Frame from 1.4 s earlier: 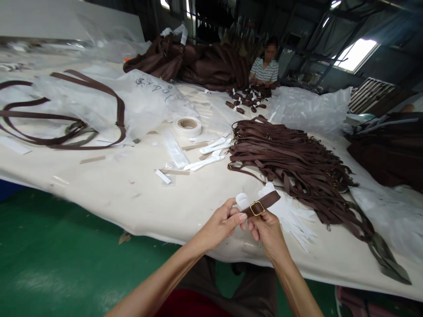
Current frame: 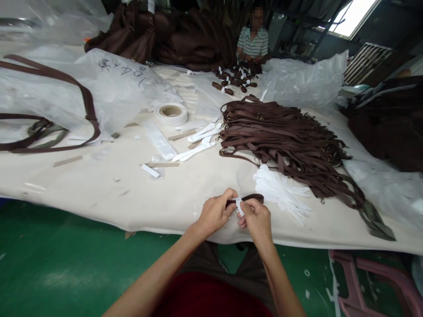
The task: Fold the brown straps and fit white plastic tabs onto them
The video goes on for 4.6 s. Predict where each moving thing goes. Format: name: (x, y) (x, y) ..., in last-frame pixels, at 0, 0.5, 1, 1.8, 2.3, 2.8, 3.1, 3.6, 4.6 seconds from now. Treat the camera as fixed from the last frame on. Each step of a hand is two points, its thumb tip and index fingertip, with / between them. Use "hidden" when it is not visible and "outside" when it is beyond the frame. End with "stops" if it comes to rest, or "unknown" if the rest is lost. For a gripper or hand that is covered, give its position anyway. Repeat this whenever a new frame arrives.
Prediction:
brown strap with brass buckle: (244, 201) (241, 201) (239, 199) (235, 209) (235, 204) (221, 169) (263, 88) stops
white plastic tab: (239, 207) (236, 206) (231, 204) (232, 200) (229, 193) (229, 146) (270, 87) stops
left hand: (233, 206)/(236, 201) (232, 206)/(234, 200) (230, 205)/(232, 200) (227, 207)/(227, 202) (233, 206)/(238, 207) (212, 192)/(215, 180) (221, 198)/(223, 189) (230, 200)/(232, 200) (232, 141)/(233, 134)
right hand: (240, 202)/(240, 210) (239, 201)/(237, 207) (238, 201)/(236, 205) (238, 186)/(237, 190) (235, 178)/(235, 182) (250, 124)/(249, 121) (287, 89)/(281, 91) (282, 160)/(275, 160) (298, 175)/(290, 175)

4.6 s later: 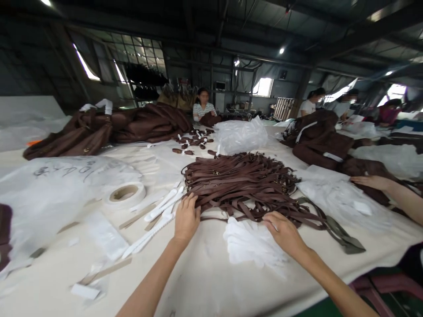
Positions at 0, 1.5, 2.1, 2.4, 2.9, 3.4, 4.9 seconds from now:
brown strap with brass buckle: hidden (215, 162) (220, 137) (217, 143) (194, 123) (147, 162) (70, 291)
brown strap with brass buckle: hidden hidden hidden (239, 180) (244, 217) stops
left hand: (197, 206)/(197, 197) (214, 167)/(216, 164) (216, 142)/(218, 149) (202, 144)/(203, 149) (176, 112)/(180, 113) (130, 164)/(134, 161) (127, 246)/(137, 252)
right hand: (265, 220)/(260, 222) (236, 182)/(237, 183) (238, 140)/(229, 136) (227, 145)/(227, 142) (240, 175)/(230, 169) (236, 171)/(232, 172) unknown

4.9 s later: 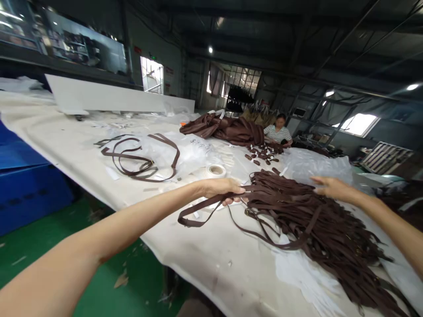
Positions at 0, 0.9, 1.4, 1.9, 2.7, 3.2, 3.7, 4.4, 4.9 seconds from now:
brown strap with brass buckle: (221, 197) (229, 206) (241, 186) (234, 178) (262, 157) (269, 154) (260, 150) (257, 213) (234, 253)
left hand: (249, 193)/(245, 200) (221, 202)/(205, 207) (206, 198)/(201, 201) (191, 185)/(189, 189) (216, 200)/(214, 202) (231, 224)/(231, 222) (239, 215)/(239, 217) (208, 215)/(206, 219) (198, 236)/(206, 233)

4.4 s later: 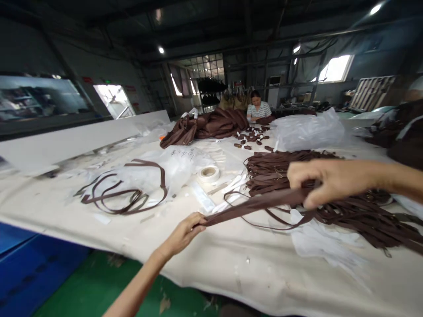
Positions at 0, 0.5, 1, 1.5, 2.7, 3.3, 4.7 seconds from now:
brown strap with brass buckle: (254, 204) (250, 249) (243, 247) (243, 249) (221, 251) (233, 239) (256, 228)
left hand: (208, 225)/(209, 228) (209, 247)/(217, 240) (210, 248)/(216, 245) (211, 244)/(218, 240) (214, 241)/(218, 246) (224, 242)/(229, 231) (251, 238)/(250, 245)
right hand: (301, 208)/(298, 198) (302, 260)/(299, 260) (254, 255)/(252, 233) (266, 257)/(253, 263) (238, 242)/(238, 248) (241, 238)/(242, 242) (281, 240)/(283, 248)

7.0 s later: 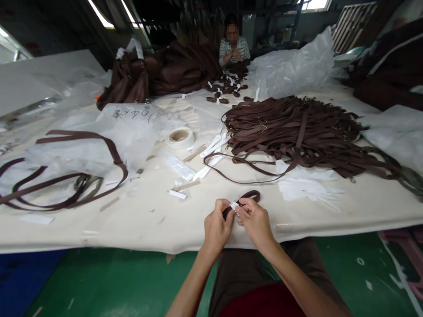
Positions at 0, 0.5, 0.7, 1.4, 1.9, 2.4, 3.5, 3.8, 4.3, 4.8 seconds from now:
brown strap with brass buckle: (240, 203) (237, 204) (236, 203) (238, 203) (236, 210) (241, 210) (232, 102) stops
brown strap with brass buckle: (297, 150) (297, 150) (297, 150) (297, 150) (297, 150) (297, 150) (297, 150) (297, 150) (295, 146) outside
left hand: (231, 211)/(229, 207) (232, 211)/(228, 205) (232, 210)/(229, 206) (231, 212)/(232, 208) (233, 214)/(232, 211) (231, 214)/(239, 207) (212, 212)/(213, 205) (212, 209)/(212, 205) (280, 162)/(276, 149) outside/(295, 34)
right hand: (236, 207)/(236, 206) (238, 203)/(236, 209) (238, 203)/(236, 208) (241, 207)/(236, 206) (233, 200)/(232, 205) (229, 186)/(228, 189) (298, 142)/(294, 145) (311, 167)/(300, 162) (301, 142)/(293, 149) outside

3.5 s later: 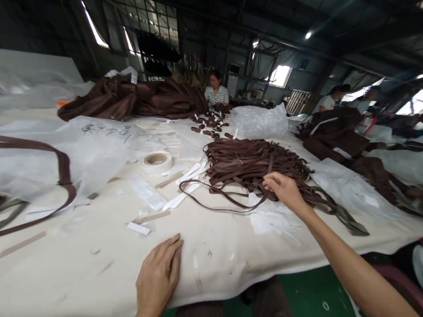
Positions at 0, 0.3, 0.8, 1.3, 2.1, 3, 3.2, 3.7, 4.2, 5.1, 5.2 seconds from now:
brown strap with brass buckle: (267, 187) (267, 187) (269, 182) (294, 75) (194, 146) (228, 248) (234, 246) (210, 250) (208, 255) (186, 257) (187, 253)
left hand: (180, 252)/(183, 243) (180, 249)/(181, 243) (253, 197)/(250, 184) (265, 101)/(263, 115) (173, 241)/(182, 237) (175, 261)/(180, 254) (180, 253)/(187, 251) (177, 269)/(181, 249) (176, 250)/(178, 249) (182, 245)/(180, 249) (182, 245)/(180, 249)
right hand: (267, 180)/(265, 182) (278, 202)/(270, 197) (270, 179)/(264, 185) (293, 78)/(281, 78) (201, 95)/(201, 95) (270, 252)/(275, 252) (273, 256)/(267, 247) (222, 251)/(217, 237) (233, 247)/(216, 258) (210, 253)/(214, 251) (210, 250)/(213, 251)

